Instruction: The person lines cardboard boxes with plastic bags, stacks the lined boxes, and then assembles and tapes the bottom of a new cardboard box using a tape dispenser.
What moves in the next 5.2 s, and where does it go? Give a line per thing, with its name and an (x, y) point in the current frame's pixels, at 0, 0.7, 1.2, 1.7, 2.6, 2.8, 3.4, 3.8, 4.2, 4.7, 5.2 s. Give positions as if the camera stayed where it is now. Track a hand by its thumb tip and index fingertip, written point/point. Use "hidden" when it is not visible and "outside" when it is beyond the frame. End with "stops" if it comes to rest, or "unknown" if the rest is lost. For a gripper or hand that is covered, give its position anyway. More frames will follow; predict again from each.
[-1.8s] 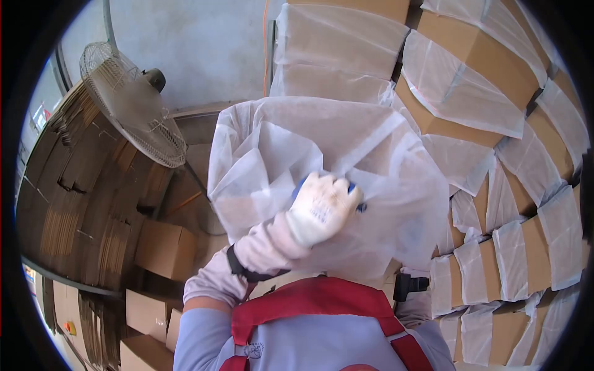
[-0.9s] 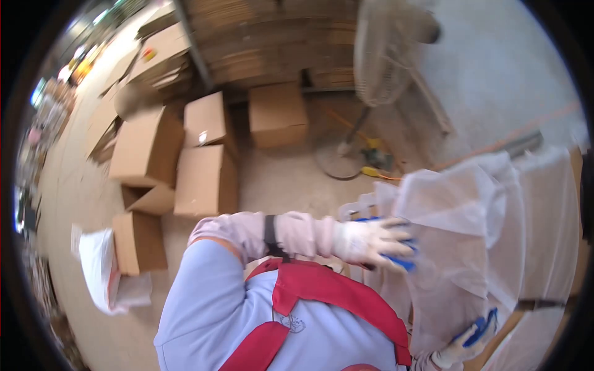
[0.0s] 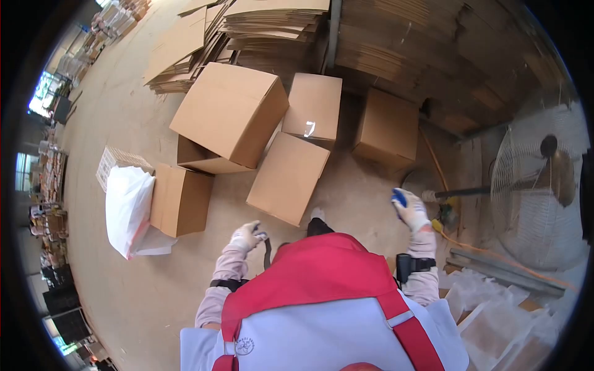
open brown cardboard box: (387, 130) (387, 130) (387, 131) (381, 117) (276, 167) (277, 174) (274, 192) (275, 191) (250, 194) (271, 191) (271, 191)
white translucent liner bag: hidden hidden hidden hidden hidden hidden (121, 203) (116, 202) (102, 192) (110, 212) (81, 206)
left hand: (265, 237)/(259, 223) (309, 136)/(311, 137) (302, 124)/(308, 125) (314, 130)/(314, 127) (195, 250)/(198, 245) (179, 247)/(180, 241) (126, 211)/(123, 207) (123, 215)/(121, 210) (97, 199)/(102, 193) (112, 211)/(120, 202) (108, 197)/(88, 178)
right hand: (396, 201)/(396, 190) (404, 160)/(401, 164) (411, 138)/(411, 142) (395, 119)/(394, 120) (257, 190)/(261, 187) (256, 200)/(260, 193) (237, 213)/(248, 207) (233, 205)/(244, 202) (203, 196)/(209, 180) (117, 209)/(115, 200) (48, 217)/(51, 201)

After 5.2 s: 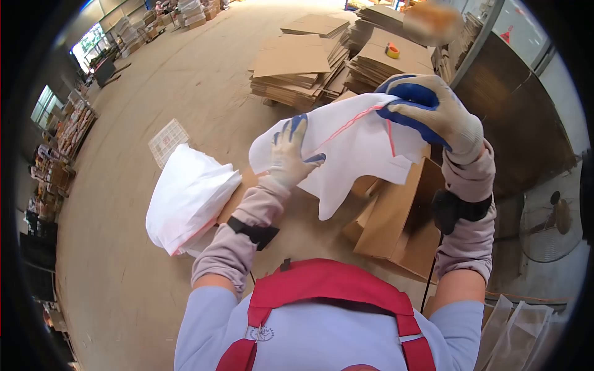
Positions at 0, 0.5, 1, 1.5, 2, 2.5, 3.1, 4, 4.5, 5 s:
open brown cardboard box: (404, 218) (404, 218) (404, 218) (404, 218) (404, 218) (404, 218) (404, 218) (413, 233) (419, 224) (331, 252)
white translucent liner bag: (343, 144) (341, 149) (442, 184) (429, 237) (446, 215) (428, 216) (414, 212) (415, 229) (421, 222) (358, 247)
left hand: (321, 160)/(306, 120) (301, 161)/(312, 152) (415, 177)/(417, 165) (440, 227)/(437, 228) (453, 226)/(450, 221) (361, 167)/(356, 169) (365, 201)/(362, 190) (362, 277)/(370, 273) (393, 214)/(395, 213) (334, 282)/(338, 277)
right hand: (388, 105)/(389, 96) (399, 193)/(408, 147) (491, 204)/(481, 192) (431, 239)/(430, 226) (465, 220)/(457, 214) (479, 245)/(478, 244) (437, 255)/(431, 257) (402, 310)/(402, 302) (427, 273)/(436, 266) (407, 247)/(407, 243)

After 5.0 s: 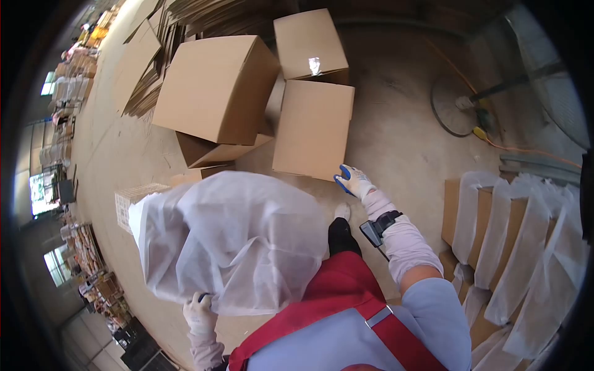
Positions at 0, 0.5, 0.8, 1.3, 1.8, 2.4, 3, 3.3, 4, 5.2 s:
open brown cardboard box: (237, 243) (236, 266) (243, 261) (219, 260) (254, 245) (325, 196) (324, 187) (310, 166) (315, 187) (315, 187)
cardboard box with a loose tape strip: (314, 130) (314, 164) (307, 178) (344, 190) (382, 187) (428, 185) (413, 210) (336, 203) (344, 201) (349, 186)
white translucent liner bag: (237, 241) (236, 264) (243, 259) (218, 259) (255, 243) (326, 194) (318, 186) (301, 155) (303, 182) (303, 182)
left hand: (212, 305)/(213, 299) (222, 320)/(218, 313) (223, 312)/(221, 307) (207, 306)/(205, 299) (232, 294)/(231, 286) (281, 237)/(286, 233) (287, 210)/(292, 206) (294, 214)/(299, 207) (291, 213)/(293, 212) (194, 232)/(185, 219)
right hand: (334, 178)/(339, 166) (348, 191)/(353, 184) (331, 168)/(350, 165) (357, 215)/(359, 213) (370, 230)/(386, 214) (423, 219)/(431, 220) (412, 321)/(431, 304) (354, 258)/(365, 244) (299, 240)/(314, 234) (379, 227)/(390, 214)

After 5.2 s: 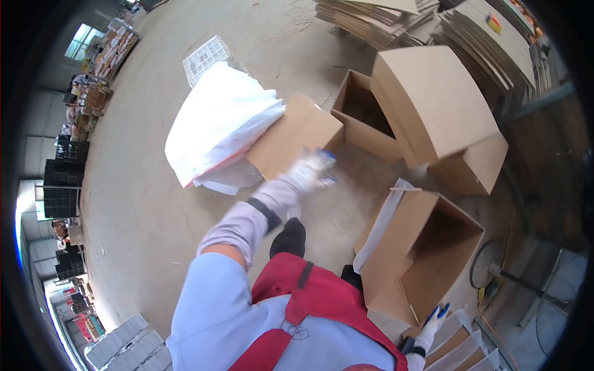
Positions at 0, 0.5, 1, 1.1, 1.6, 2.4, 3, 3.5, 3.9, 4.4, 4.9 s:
cardboard box with a loose tape strip: (422, 260) (417, 250) (410, 244) (409, 244) (413, 246) (435, 258) stops
white translucent liner bag: (223, 121) (210, 111) (201, 111) (200, 114) (204, 113) (372, 245) (490, 299) (451, 263) (471, 280) (437, 231) (463, 231)
left hand: (332, 183)/(330, 159) (203, 144)/(198, 135) (208, 141)/(208, 138) (193, 132)/(196, 133) (186, 130)/(190, 129) (402, 342)/(406, 345) (458, 314)/(459, 307) (440, 264)/(436, 257) (422, 262)/(422, 259) (409, 169)/(400, 165) (436, 275)/(440, 254)
right hand: (438, 307)/(448, 304) (401, 305)/(414, 301) (382, 281)/(394, 274) (378, 280)/(389, 273) (366, 280)/(376, 271) (393, 312)/(409, 295) (442, 288)/(463, 282) (457, 292)/(455, 279) (481, 301)/(479, 289) (488, 222)/(489, 221) (454, 305)/(453, 298)

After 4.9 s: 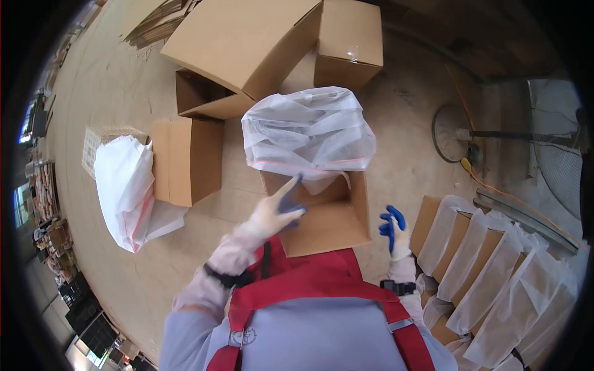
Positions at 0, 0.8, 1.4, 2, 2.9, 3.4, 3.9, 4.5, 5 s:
cardboard box with a loose tape strip: (314, 176) (314, 176) (314, 176) (314, 176) (318, 154) (319, 157) (320, 157) (309, 173) (271, 185)
cardboard box with shiny clear tape: (350, 43) (350, 43) (350, 43) (350, 43) (358, 31) (395, 112) (384, 136) (461, 173) (458, 194)
white translucent liner bag: hidden hidden hidden hidden (334, 114) (333, 111) (324, 104) hidden hidden
white translucent liner bag: (309, 137) (312, 180) (317, 186) (322, 169) (310, 162) (314, 163) (316, 160) (309, 170) (276, 180)
left hand: (300, 209)/(297, 181) (277, 258)/(272, 253) (275, 263)/(273, 252) (235, 218)/(236, 202) (278, 197)/(281, 191) (276, 196)/(279, 191) (278, 196)/(283, 188) (270, 204)/(281, 193) (260, 206)/(272, 193)
right hand: (391, 217)/(389, 207) (332, 265)/(330, 247) (372, 237)/(379, 230) (397, 249)/(393, 246) (365, 73)/(364, 57) (438, 141)/(438, 145) (373, 179)/(375, 164) (474, 202)/(473, 198) outside/(522, 359)

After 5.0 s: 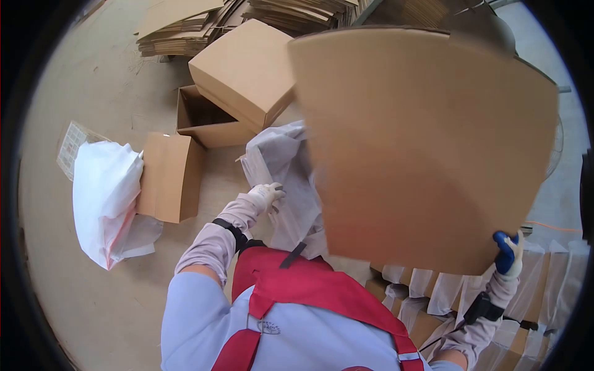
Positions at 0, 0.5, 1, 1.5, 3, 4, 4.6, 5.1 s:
cardboard box with a loose tape strip: (288, 185) (272, 190) (271, 195) (281, 208) stops
cardboard box with shiny clear tape: (422, 148) (362, 190) (342, 171) (339, 185) (386, 210) stops
white translucent liner bag: (290, 184) (273, 185) (271, 195) (280, 205) stops
white translucent liner bag: (107, 199) (107, 199) (107, 199) (107, 199) (107, 199) (157, 172) (198, 146) (235, 131)
left hand: (274, 205)/(284, 195) (276, 221)/(276, 200) (285, 203)/(277, 201) (267, 144)/(257, 133) (151, 204)/(138, 190) (96, 172)/(104, 170) (157, 201)/(136, 156) (207, 212)/(189, 143)
right hand: (500, 236)/(499, 225) (447, 232)/(443, 226) (400, 203)/(400, 195) (323, 250)/(327, 226) (415, 257)/(428, 254) (143, 175)/(139, 174) (232, 152)/(228, 130) (447, 270)/(459, 235)

